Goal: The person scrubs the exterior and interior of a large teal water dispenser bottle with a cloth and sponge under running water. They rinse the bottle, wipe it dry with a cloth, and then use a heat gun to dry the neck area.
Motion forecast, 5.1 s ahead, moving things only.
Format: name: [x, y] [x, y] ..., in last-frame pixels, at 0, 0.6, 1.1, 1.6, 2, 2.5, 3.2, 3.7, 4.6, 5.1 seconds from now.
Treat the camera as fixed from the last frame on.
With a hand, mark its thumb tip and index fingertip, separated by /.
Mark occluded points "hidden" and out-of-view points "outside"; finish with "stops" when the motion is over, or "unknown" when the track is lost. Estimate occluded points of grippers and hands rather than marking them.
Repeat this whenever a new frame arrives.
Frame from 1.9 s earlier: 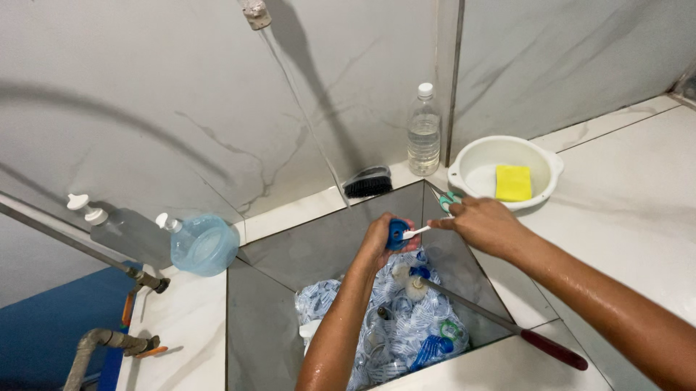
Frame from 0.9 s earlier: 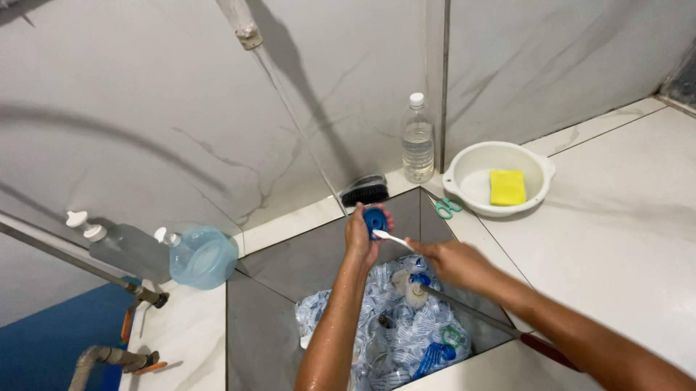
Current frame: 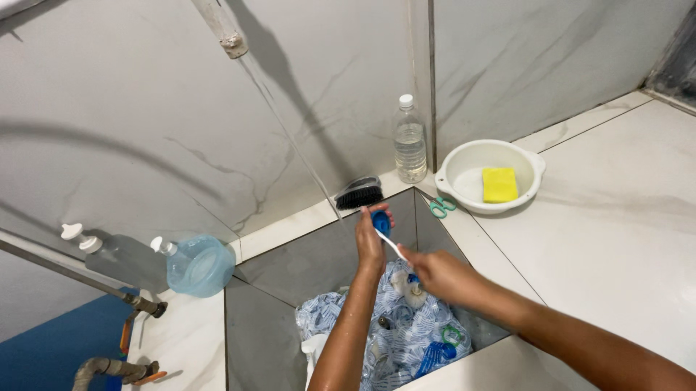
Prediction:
small blue bottle cap: [381, 224] [382, 233] [354, 223] [349, 223] [342, 228] [357, 223] outside outside outside outside
red and white toothbrush: [402, 255] [417, 234] [496, 243] [549, 239] stops
left hand: [362, 206]/[386, 206] [373, 212]/[392, 218] [347, 204]/[352, 211] [338, 212]/[345, 220] [335, 223]/[345, 233] [354, 220]/[348, 224] outside outside outside outside
right hand: [420, 263]/[402, 244] [437, 245]/[406, 227] [508, 250]/[505, 239] [361, 233]/[358, 225] [339, 228]/[343, 220] [373, 231]/[372, 216] outside outside outside outside

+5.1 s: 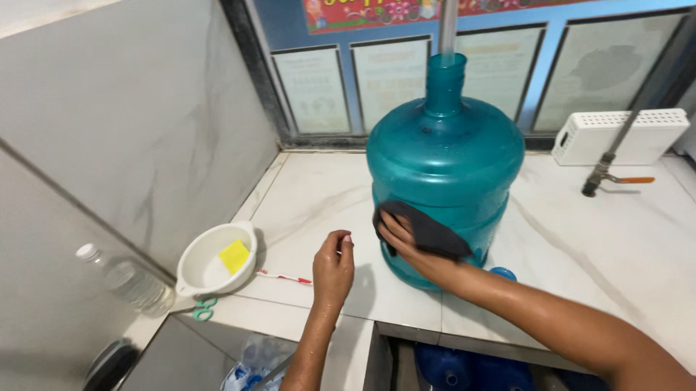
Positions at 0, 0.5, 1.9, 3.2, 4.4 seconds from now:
black and blue cloth: [426, 231] [520, 157] [399, 247] [398, 280] outside
left hand: [348, 238]/[348, 234] [381, 204]/[366, 192] [357, 258]/[363, 241] [377, 263]/[373, 264] outside
right hand: [407, 247]/[392, 224] [514, 163]/[504, 144] [373, 271]/[368, 243] [508, 204]/[496, 190] outside

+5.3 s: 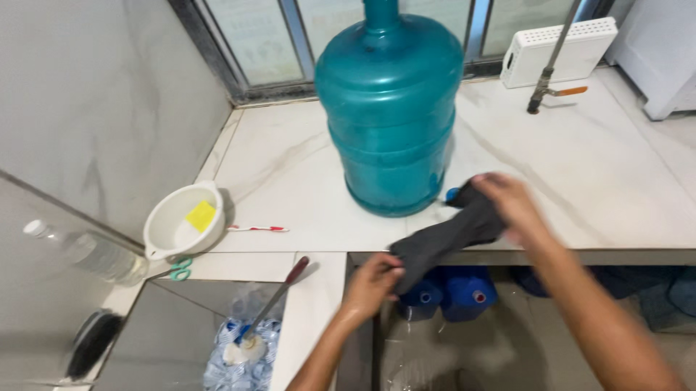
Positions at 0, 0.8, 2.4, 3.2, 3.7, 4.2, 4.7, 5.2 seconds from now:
small blue bottle cap: [452, 195] [368, 253] hidden hidden hidden hidden hidden hidden
black and blue cloth: [448, 235] [417, 243] hidden hidden [236, 269] stops
long bottle brush with maroon handle: [273, 300] [273, 300] [273, 300] [273, 300] [273, 300] [273, 300] [273, 300] [292, 297]
left hand: [400, 269]/[397, 263] [381, 258]/[360, 253] outside unknown
right hand: [473, 179]/[468, 182] [398, 261]/[396, 236] outside outside outside outside outside [239, 329]/[239, 322]

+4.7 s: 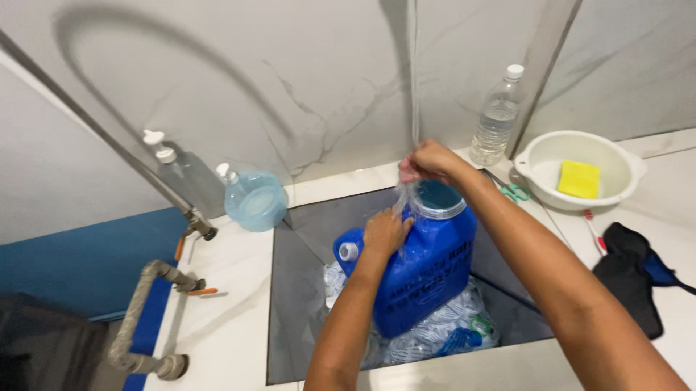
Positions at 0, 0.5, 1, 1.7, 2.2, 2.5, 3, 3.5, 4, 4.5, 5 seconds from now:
long bottle brush with maroon handle: [520, 300] [558, 329] [592, 286] [518, 302] stops
blue jerrycan with black lettering: [415, 264] [391, 283] [387, 284] [388, 276] [417, 270] [423, 270] [420, 275] [437, 279] [423, 278] [380, 269] [336, 246]
wide blue lid with white rim: [437, 197] [392, 239] [386, 226] [380, 196] [433, 214] [449, 207] [508, 251] [636, 283] outside outside outside
left hand: [415, 220]/[398, 214] [364, 271]/[347, 266] [362, 262]/[344, 263] [379, 232]/[364, 234] [428, 235]/[409, 223] [422, 234]/[421, 229] [427, 248]/[424, 242] [443, 252]/[437, 246] [402, 259]/[397, 250] [278, 269]/[274, 253] [222, 276]/[206, 273]
right hand: [404, 162]/[401, 169] [500, 284]/[503, 279] [513, 263]/[510, 256] [409, 181]/[405, 189] [412, 174]/[413, 182] [433, 211]/[460, 189] [447, 237]/[457, 241] [458, 267]/[472, 241] outside [515, 239]/[507, 218] [395, 196]/[399, 191]

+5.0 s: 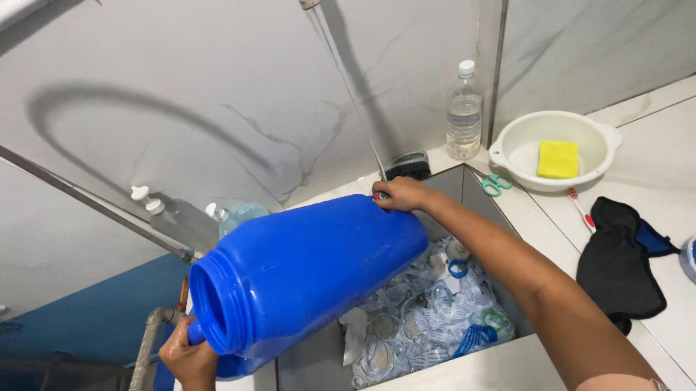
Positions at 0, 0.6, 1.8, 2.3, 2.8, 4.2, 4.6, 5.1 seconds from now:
red and white toothbrush: [584, 214] [596, 216] [389, 227] [438, 195] [602, 214] stops
blue jerrycan with black lettering: [310, 274] [291, 287] [259, 306] [317, 266] [405, 258] [471, 295] [586, 349] [586, 349]
left hand: [218, 317]/[202, 317] [208, 296]/[205, 295] [158, 334]/[150, 325] [226, 286]/[223, 276] [368, 250]/[353, 245] [477, 293]/[457, 277] [624, 335]/[621, 318] outside
right hand: [375, 205]/[379, 199] [575, 197]/[585, 198] [393, 233]/[389, 234] [451, 201]/[454, 202] [444, 193]/[440, 189] [596, 272]/[599, 262] outside outside

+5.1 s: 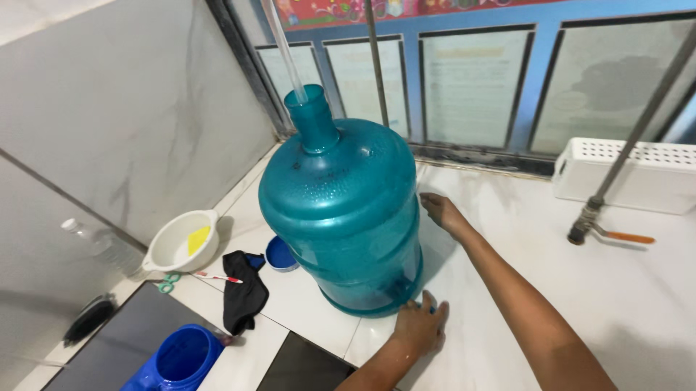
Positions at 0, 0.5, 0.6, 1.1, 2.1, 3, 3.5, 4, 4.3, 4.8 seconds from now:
small blue bottle cap: [431, 310] [275, 351] [242, 349] [220, 143] [282, 114] [285, 108] [282, 110] [279, 109] [280, 111] [286, 109]
left hand: [439, 331]/[443, 303] [289, 349]/[276, 340] [243, 331]/[238, 339] [191, 137]/[202, 138] [255, 100]/[273, 104] [260, 94]/[277, 94] [255, 98]/[270, 97] [252, 97]/[266, 97] [253, 97]/[268, 97] [262, 96]/[283, 102]
right hand: [424, 201]/[421, 198] [396, 183]/[390, 174] [394, 183]/[388, 174] [384, 187]/[374, 174] [399, 172]/[388, 163] [397, 184]/[392, 173] [385, 177]/[380, 166] [393, 188]/[390, 175] [412, 201]/[412, 190] [406, 205]/[408, 185]

